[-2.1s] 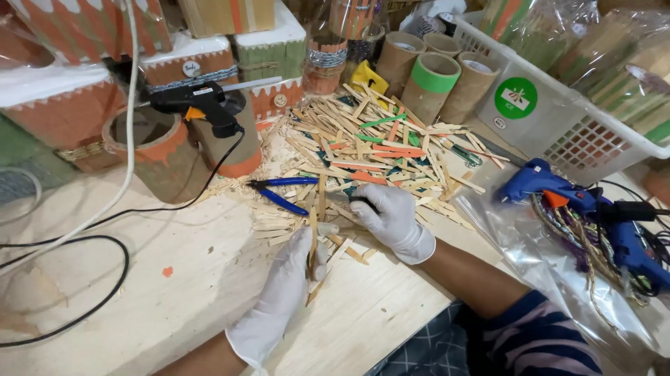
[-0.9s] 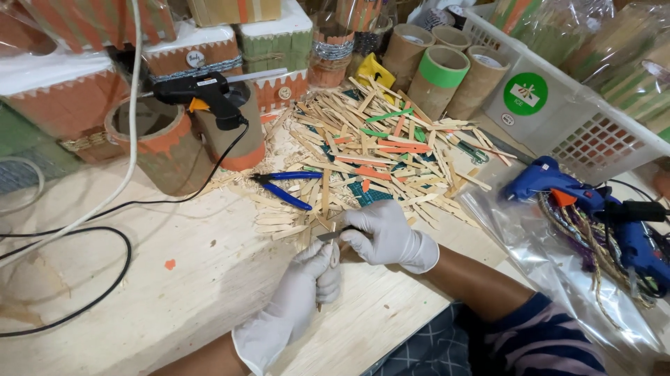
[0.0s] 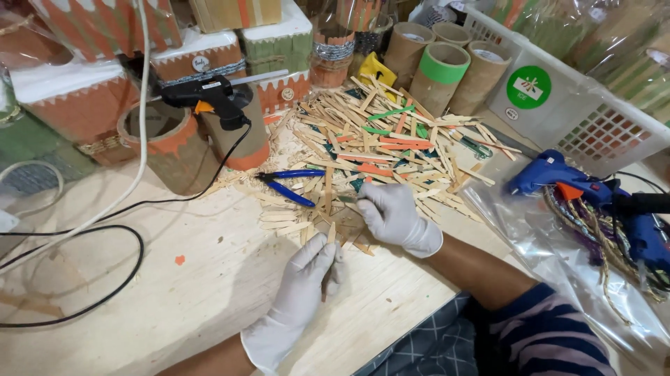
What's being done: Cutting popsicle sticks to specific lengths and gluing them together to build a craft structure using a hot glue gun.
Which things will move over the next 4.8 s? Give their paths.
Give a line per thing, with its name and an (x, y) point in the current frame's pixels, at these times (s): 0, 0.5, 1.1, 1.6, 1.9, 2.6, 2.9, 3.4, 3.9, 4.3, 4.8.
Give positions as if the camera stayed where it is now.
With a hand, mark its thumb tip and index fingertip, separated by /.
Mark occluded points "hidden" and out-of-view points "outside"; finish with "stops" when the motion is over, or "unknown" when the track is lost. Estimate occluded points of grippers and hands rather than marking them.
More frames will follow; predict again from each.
wooden popsicle stick: (329, 256) (333, 256) (354, 292) (332, 254) (335, 258) (326, 250) (330, 253) (333, 258) (340, 271) (329, 256) (352, 286)
black and yellow utility knife: (366, 204) (351, 226) (393, 169) (356, 222) (353, 226) (365, 210) (357, 223) (352, 226) (376, 180) (362, 214) (368, 185)
left hand: (333, 244)/(338, 261) (337, 243)/(344, 258) (360, 278)/(359, 306) (336, 241)/(342, 257) (339, 243)/(345, 262) (327, 226)/(348, 245) (336, 239)/(345, 242) (338, 241)/(345, 248) (348, 251)/(354, 271) (332, 238)/(345, 248) (361, 270)/(367, 289)
right hand: (359, 202)/(367, 212) (342, 232)/(352, 232) (385, 163)/(395, 182) (348, 226)/(358, 229) (344, 232)/(362, 231) (357, 211)/(365, 219) (348, 229)/(363, 229) (342, 231)/(355, 230) (369, 178)/(379, 193) (353, 216)/(364, 223) (361, 184)/(371, 201)

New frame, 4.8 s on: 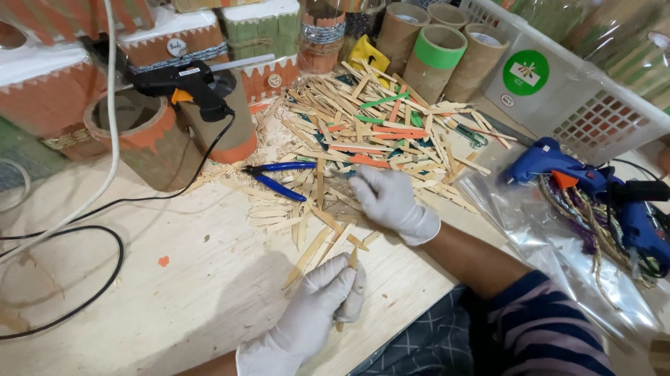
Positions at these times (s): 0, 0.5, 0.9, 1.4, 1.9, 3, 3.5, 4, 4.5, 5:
wooden popsicle stick: (347, 287) (331, 270) (333, 278) (322, 264) (325, 268) (324, 256) (319, 237) (320, 185) (293, 212) (307, 223)
black and yellow utility knife: (361, 180) (351, 234) (353, 228) (357, 219) (349, 220) (346, 222) (360, 203) (380, 186) (348, 223) (342, 207)
left hand: (355, 270)/(361, 290) (331, 253)/(333, 269) (333, 255)/(331, 275) (328, 245)/(338, 261) (332, 248)/(338, 268) (328, 237)/(335, 242) (331, 232)/(336, 232) (277, 194)/(256, 178) (285, 196)/(299, 202) (305, 217)/(318, 225)
right hand: (354, 179)/(365, 196) (346, 239)/(356, 235) (346, 235)/(360, 231) (350, 223)/(358, 226) (337, 220)/(340, 227) (336, 228)/(350, 224) (352, 207)/(361, 214) (362, 176)/(362, 181) (320, 250)/(326, 218) (343, 212)/(341, 211)

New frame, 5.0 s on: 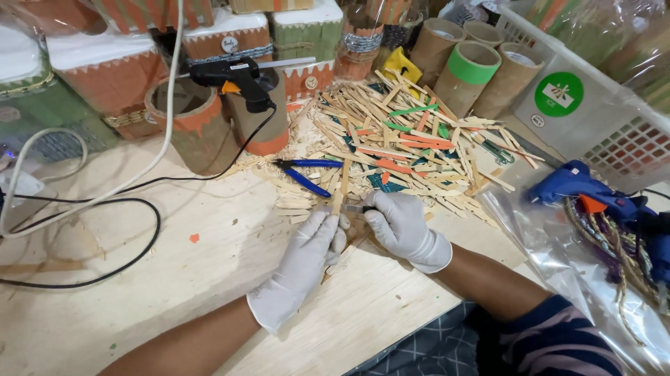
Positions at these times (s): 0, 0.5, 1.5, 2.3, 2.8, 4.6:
wooden popsicle stick: (333, 221) (339, 237) (338, 258) (343, 246) (353, 262) (207, 225)
black and yellow utility knife: (368, 209) (367, 220) (427, 155) (370, 219) (394, 190) (346, 194)
left hand: (332, 215)/(344, 224) (340, 220)/(353, 238) (343, 240)/(347, 268) (349, 228)/(354, 241) (362, 246)/(360, 265) (212, 228)/(220, 218)
right hand: (370, 213)/(366, 213) (354, 225)/(362, 222) (419, 152)/(427, 177) (359, 225)/(369, 220) (389, 191)/(397, 205) (307, 198)/(301, 190)

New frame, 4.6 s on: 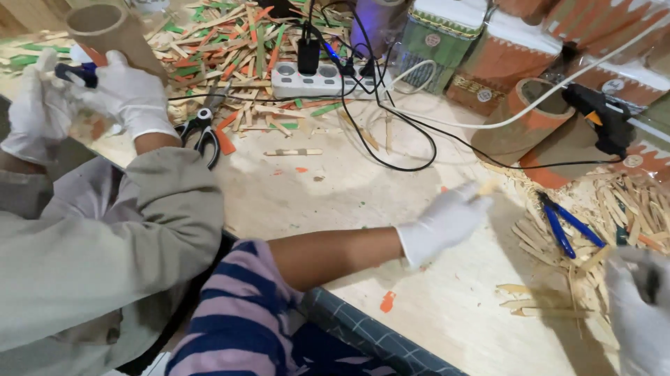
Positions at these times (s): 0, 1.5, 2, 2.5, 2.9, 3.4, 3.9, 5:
wooden popsicle stick: (476, 195) hidden hidden (225, 168) (392, 170) (491, 181) (555, 228) (544, 284)
black and yellow utility knife: (649, 280) (659, 271) outside outside outside outside (615, 263) (618, 283)
black and white scissors: (203, 123) (221, 93) (244, 146) (265, 196) (427, 195) (460, 202) stops
left hand: (486, 200)/(484, 198) (207, 115)/(212, 111) unknown
right hand: (596, 249)/(594, 239) (633, 257)/(602, 256) outside outside outside (668, 264)/(634, 260) (614, 257)/(595, 267) (615, 274)/(602, 291)

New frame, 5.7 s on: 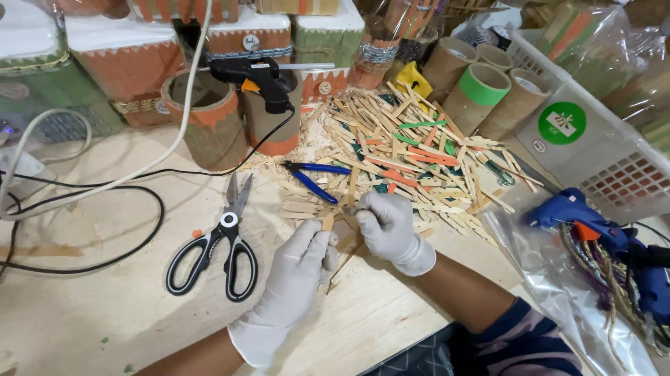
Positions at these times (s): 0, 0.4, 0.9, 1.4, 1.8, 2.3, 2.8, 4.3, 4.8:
wooden popsicle stick: (323, 238) (329, 244) (364, 298) (334, 248) (338, 255) (339, 268) (335, 258) (333, 255) (341, 265)
black and yellow utility knife: (370, 213) (352, 227) (408, 160) (356, 233) (358, 235) (361, 229) (376, 191) (376, 223) (365, 246)
left hand: (326, 236)/(333, 249) (330, 237)/(336, 247) (358, 280)/(365, 301) (335, 242)/(340, 242) (339, 248)/(347, 261) (343, 262)/(348, 281) (335, 243)/(352, 256) (340, 249)/(342, 259) (348, 260)/(349, 274)
right hand: (360, 211)/(367, 225) (343, 229)/(350, 235) (392, 166)/(394, 188) (351, 235)/(354, 243) (354, 237)/(358, 244) (359, 215)/(370, 224) (365, 189)/(373, 203) (373, 225)/(371, 233) (361, 252)/(369, 252)

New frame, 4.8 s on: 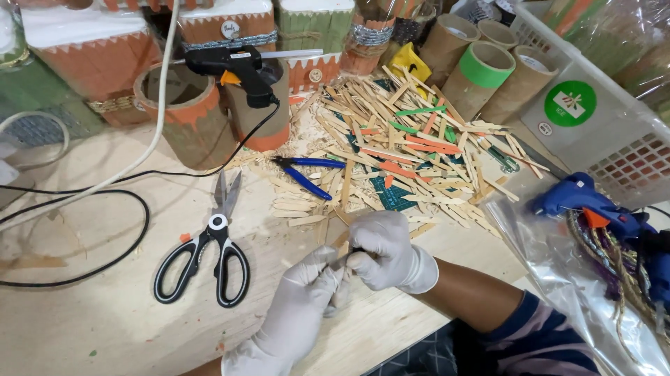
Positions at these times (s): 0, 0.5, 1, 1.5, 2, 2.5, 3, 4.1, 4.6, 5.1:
wooden popsicle stick: (335, 267) (336, 261) (327, 256) (330, 265) (350, 292) (331, 256) (323, 252) (328, 256) (331, 244) (318, 258)
black and yellow utility knife: (357, 252) (392, 180) (369, 234) (357, 243) (382, 198) (383, 188) (356, 236) (358, 235) (393, 157) (399, 150)
left hand: (343, 262)/(345, 277) (339, 261)/(351, 271) (334, 249)/(338, 247) (340, 254)/(342, 246) (356, 283)/(361, 293) (340, 253)/(341, 261) (327, 245)/(333, 246) (334, 251)/(343, 254) (336, 249)/(346, 252) (314, 229)/(301, 201)
right hand: (351, 260)/(363, 256) (382, 172)/(389, 195) (361, 241)/(364, 242) (348, 251)/(357, 249) (375, 196)/(381, 219) (371, 187)/(380, 199) (345, 242)/(359, 242) (349, 243)/(360, 241) (384, 150)/(396, 168) (388, 141)/(398, 160)

